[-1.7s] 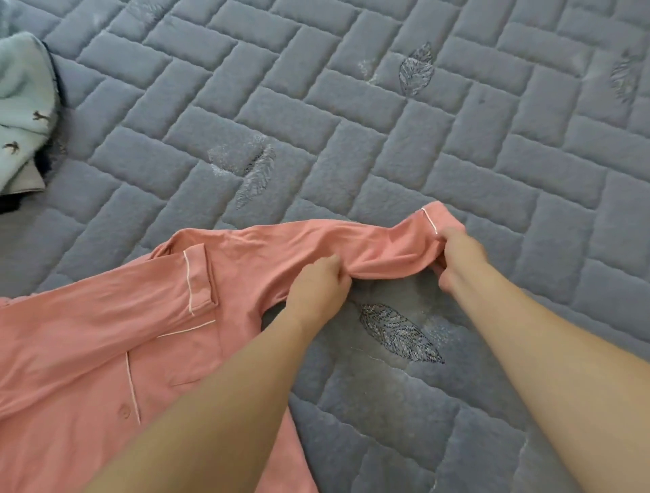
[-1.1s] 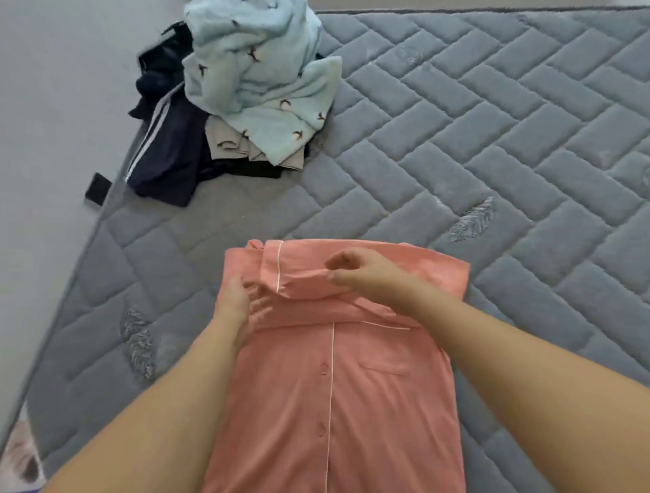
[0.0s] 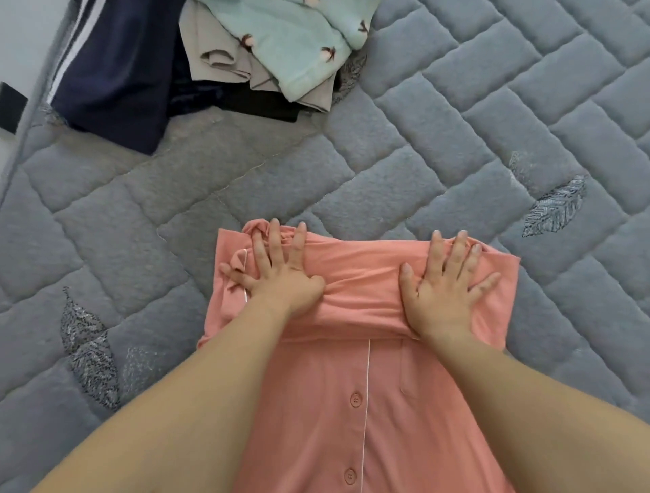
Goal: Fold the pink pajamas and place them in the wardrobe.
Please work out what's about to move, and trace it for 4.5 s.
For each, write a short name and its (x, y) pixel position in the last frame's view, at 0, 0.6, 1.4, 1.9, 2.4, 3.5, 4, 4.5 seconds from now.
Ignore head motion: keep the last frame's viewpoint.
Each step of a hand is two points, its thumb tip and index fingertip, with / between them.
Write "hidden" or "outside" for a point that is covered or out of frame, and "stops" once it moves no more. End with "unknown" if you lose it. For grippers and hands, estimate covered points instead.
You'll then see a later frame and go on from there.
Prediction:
pink pajama top: (361, 376) (361, 373) (351, 443) (353, 451) (365, 468) (354, 323) (361, 319) (329, 326)
left hand: (314, 280)/(301, 223) (316, 281)/(302, 223) (266, 419)/(236, 380) outside outside (293, 260)/(268, 226) (237, 336)/(235, 336) (224, 332)/(221, 329)
right hand: (405, 266)/(434, 239) (404, 266)/(431, 239) (397, 448)/(431, 413) outside outside (405, 271)/(434, 237) (247, 252)/(277, 232) (254, 239)/(255, 245)

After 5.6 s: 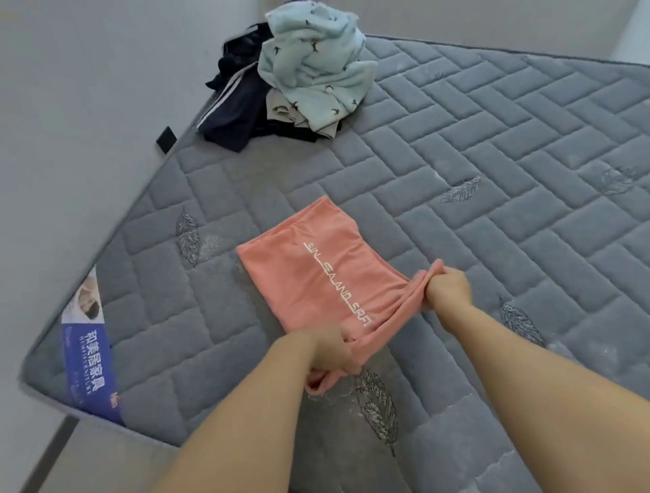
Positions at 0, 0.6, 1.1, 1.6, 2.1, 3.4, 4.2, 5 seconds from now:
pink pajama top: (335, 290) (319, 270) (318, 276) (317, 278) (320, 274) hidden hidden hidden
left hand: (355, 366)/(354, 358) (256, 242)/(256, 244) (265, 231)/(267, 250) (274, 230)/(265, 233) (310, 258)/(291, 238) unknown
right hand: (432, 266)/(421, 282) (339, 195)/(342, 196) (323, 203)/(334, 213) (326, 205)/(335, 212) (321, 220)/(347, 226) unknown

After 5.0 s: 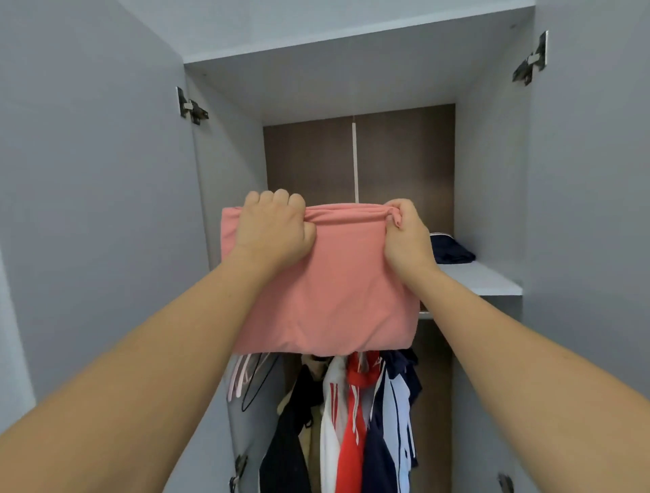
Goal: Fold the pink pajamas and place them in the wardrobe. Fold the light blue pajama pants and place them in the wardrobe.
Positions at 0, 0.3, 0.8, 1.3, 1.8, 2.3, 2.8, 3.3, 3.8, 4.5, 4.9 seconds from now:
pink pajama top: (327, 280) (359, 222) (434, 235) (439, 265) (438, 260) (438, 260) (456, 273) (456, 273) (456, 273) hidden hidden
left hand: (300, 219)/(288, 218) (356, 187)/(345, 187) (420, 200)/(409, 205) (410, 258)/(401, 256) (424, 255)/(419, 258) (429, 257)/(420, 260) (419, 245)/(409, 238) (441, 256)/(439, 218) unknown
right hand: (394, 213)/(384, 210) (440, 179)/(431, 174) (475, 199)/(477, 201) (465, 251)/(470, 247) (454, 258)/(454, 259) (462, 259)/(463, 259) (467, 241)/(475, 235) (551, 276)/(570, 236) unknown

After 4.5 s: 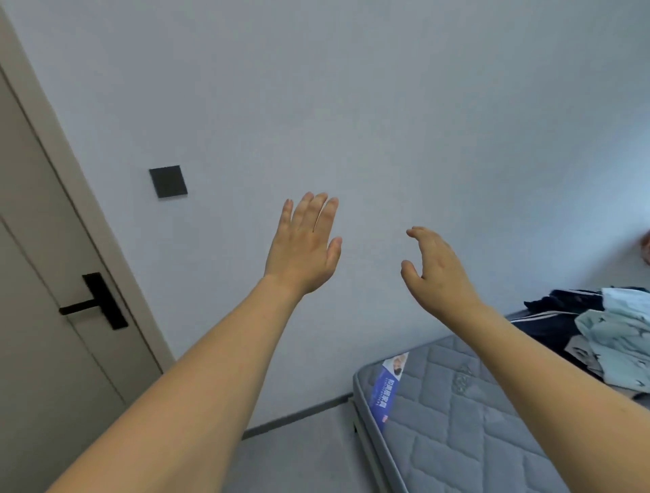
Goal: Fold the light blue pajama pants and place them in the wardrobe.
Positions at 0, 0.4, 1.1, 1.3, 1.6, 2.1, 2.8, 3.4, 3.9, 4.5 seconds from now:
light blue patterned pajama pants: (620, 335) (620, 335) (620, 335) (632, 336) (635, 341) (621, 351) (611, 370) (596, 439) (592, 422) (571, 439)
left hand: (335, 237)/(328, 198) (478, 257)/(482, 232) (577, 334)/(592, 325) (617, 353)/(627, 347) (609, 360)/(608, 366) (575, 384)/(570, 388) (566, 390)/(561, 394) (511, 441)/(507, 447) (535, 452)/(536, 449) (498, 468)/(500, 455)
right hand: (407, 260)/(411, 231) (562, 301)/(567, 282) (614, 374)/(634, 366) (608, 397)/(631, 394) (609, 405)/(635, 404) (610, 402)/(638, 406) (603, 421)/(606, 427) outside outside outside

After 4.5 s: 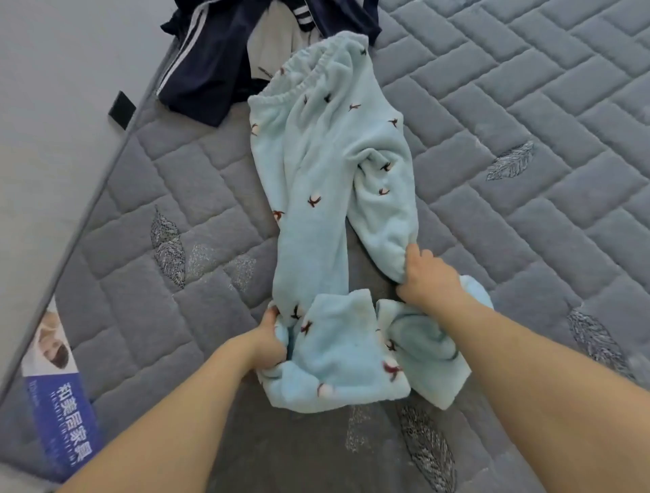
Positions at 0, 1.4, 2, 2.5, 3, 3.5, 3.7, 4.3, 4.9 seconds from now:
light blue patterned pajama pants: (330, 219) (455, 206) (569, 228) (542, 244) (523, 222) (425, 209) (403, 217) (520, 289) outside
left hand: (290, 351)/(282, 315) (502, 298)/(505, 293) (563, 316)/(529, 291) (604, 274)/(588, 275) (557, 296)/(562, 264) (327, 323)/(274, 301) (314, 344)/(284, 316) (452, 404)/(452, 343) outside
right hand: (404, 284)/(415, 253) (616, 381)/(617, 325) outside (605, 413)/(613, 411) outside (361, 380)/(380, 360) (353, 371)/(357, 366) (608, 416)/(593, 428) outside

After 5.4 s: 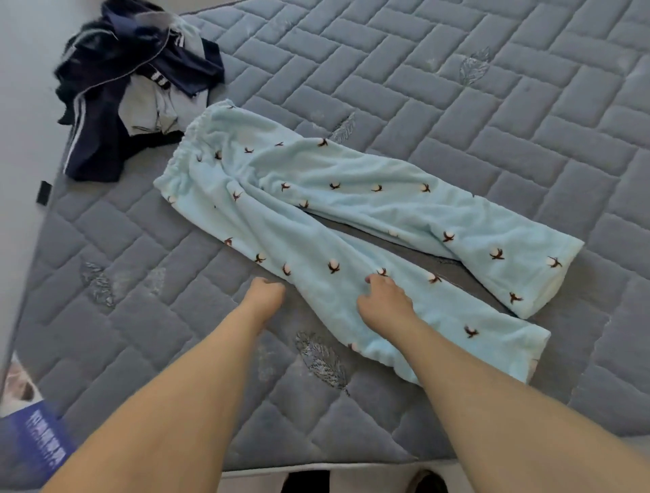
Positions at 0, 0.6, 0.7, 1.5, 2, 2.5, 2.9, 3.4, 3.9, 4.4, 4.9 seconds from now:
light blue patterned pajama pants: (340, 229) (284, 194) (280, 195) (296, 215) (326, 217) (323, 215) (324, 213) (335, 207) (342, 208) (345, 209) (352, 206)
left hand: (277, 292)/(275, 288) (192, 199)/(198, 199) (171, 199)/(175, 195) (243, 238)/(240, 218) (316, 250)/(325, 233) (296, 237)/(303, 237) (375, 262)/(378, 257) (408, 254)/(412, 245) (414, 253)/(422, 238) (433, 250)/(444, 232) (428, 251)/(438, 234)
right hand: (366, 296)/(368, 277) (238, 212)/(244, 201) (236, 213)/(244, 200) (344, 253)/(351, 256) (406, 269)/(423, 260) (411, 289)/(413, 297) (454, 314)/(465, 310) (513, 311)/(513, 317) (522, 288)/(548, 281) (528, 254)/(534, 256) (505, 251)/(541, 250)

